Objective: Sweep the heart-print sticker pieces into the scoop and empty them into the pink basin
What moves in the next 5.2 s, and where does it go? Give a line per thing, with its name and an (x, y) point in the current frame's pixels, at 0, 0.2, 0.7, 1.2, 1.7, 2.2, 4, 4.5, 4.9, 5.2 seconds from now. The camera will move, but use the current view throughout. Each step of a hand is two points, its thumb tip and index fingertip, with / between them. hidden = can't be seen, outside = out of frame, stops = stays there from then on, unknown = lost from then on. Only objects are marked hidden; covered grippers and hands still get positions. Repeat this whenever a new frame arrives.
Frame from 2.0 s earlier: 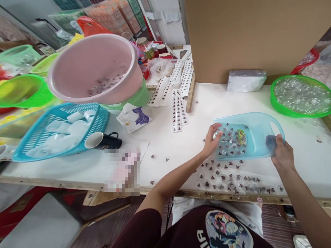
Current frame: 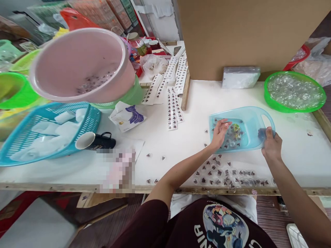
translucent blue plastic scoop: (242, 129) (244, 128) (241, 129) (242, 128) (192, 91) outside hidden (322, 156) (307, 158) (294, 159)
batch of heart-print sticker pieces: (228, 134) (229, 132) (227, 135) (226, 133) (181, 101) (77, 27) hidden hidden hidden hidden
batch of heart-print sticker pieces: (227, 175) (227, 175) (227, 175) (227, 175) (227, 175) (227, 175) (227, 175) (227, 175) (227, 175) (219, 169)
left hand: (227, 123)/(229, 120) (218, 122)/(221, 115) (208, 128)/(208, 121) (213, 120)/(218, 116) (175, 138)/(179, 136) (183, 140)/(186, 137) (174, 171)/(171, 147) (174, 181)/(176, 152) (191, 183)/(193, 153) (218, 191)/(224, 168)

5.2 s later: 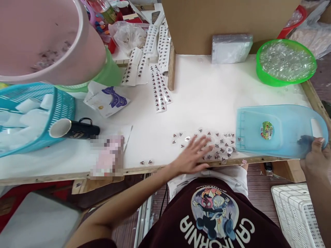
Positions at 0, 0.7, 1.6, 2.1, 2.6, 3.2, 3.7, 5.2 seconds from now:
translucent blue plastic scoop: (279, 131) hidden hidden (242, 125) (256, 117) (240, 108) (239, 107) (247, 117)
batch of heart-print sticker pieces: (211, 147) (209, 142) (204, 129) (204, 123) (210, 123) (209, 120) (210, 129) (215, 132)
left hand: (210, 165)/(215, 144) (208, 153)/(206, 126) (205, 151)/(198, 124) (229, 137)/(221, 115) (198, 115)/(187, 97) (209, 109)/(205, 94) (220, 99)/(219, 91) (204, 137)/(197, 112)

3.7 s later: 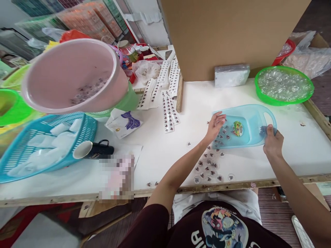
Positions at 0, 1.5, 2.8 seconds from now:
translucent blue plastic scoop: (244, 126) (252, 136) (245, 134)
batch of heart-print sticker pieces: (216, 147) (221, 151) (226, 144)
left hand: (224, 120)/(223, 112) (211, 157)/(203, 132) (218, 132)/(216, 124)
right hand: (269, 123)/(264, 129) (282, 133)/(276, 138) (275, 133)/(267, 139)

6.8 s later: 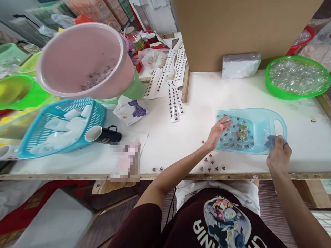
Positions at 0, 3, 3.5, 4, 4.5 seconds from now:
batch of heart-print sticker pieces: (235, 134) (239, 143) (238, 138) stops
left hand: (220, 123)/(226, 116) (233, 131)/(234, 124) (208, 147)/(211, 144) (209, 152)/(211, 139) (205, 167)/(212, 156)

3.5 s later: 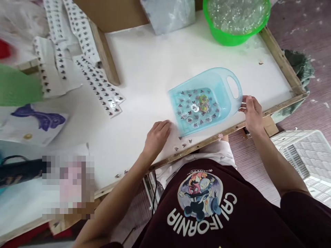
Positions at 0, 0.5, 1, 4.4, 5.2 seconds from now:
translucent blue plastic scoop: (205, 101) (205, 101) (205, 101) (205, 101) (229, 94)
batch of heart-print sticker pieces: (195, 109) (195, 109) (195, 109) (195, 109) (215, 102)
left hand: (169, 129)/(173, 125) (172, 134)/(169, 119) (175, 149)/(179, 136) (248, 140)/(250, 142) (184, 151)/(193, 138)
right hand: (250, 95)/(240, 99) (261, 113)/(257, 111) (189, 140)/(184, 143) (268, 96)/(265, 96) (248, 96)/(260, 81)

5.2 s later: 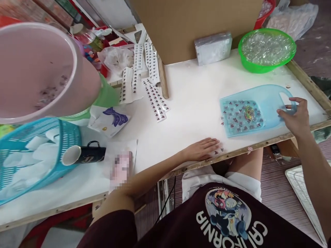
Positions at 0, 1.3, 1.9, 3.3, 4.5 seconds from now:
translucent blue plastic scoop: (256, 110) (243, 118) (241, 117) (254, 117) (155, 52)
batch of heart-print sticker pieces: (242, 116) (232, 124) (230, 123) (240, 122) (141, 69)
left hand: (212, 157)/(220, 146) (226, 126)/(221, 113) (215, 118)/(210, 108) (223, 143)/(221, 136) (163, 153)/(166, 150)
right hand: (276, 112)/(289, 100) (264, 116)/(273, 105) (261, 117)/(271, 106) (276, 118)/(288, 107) (175, 30)/(189, 8)

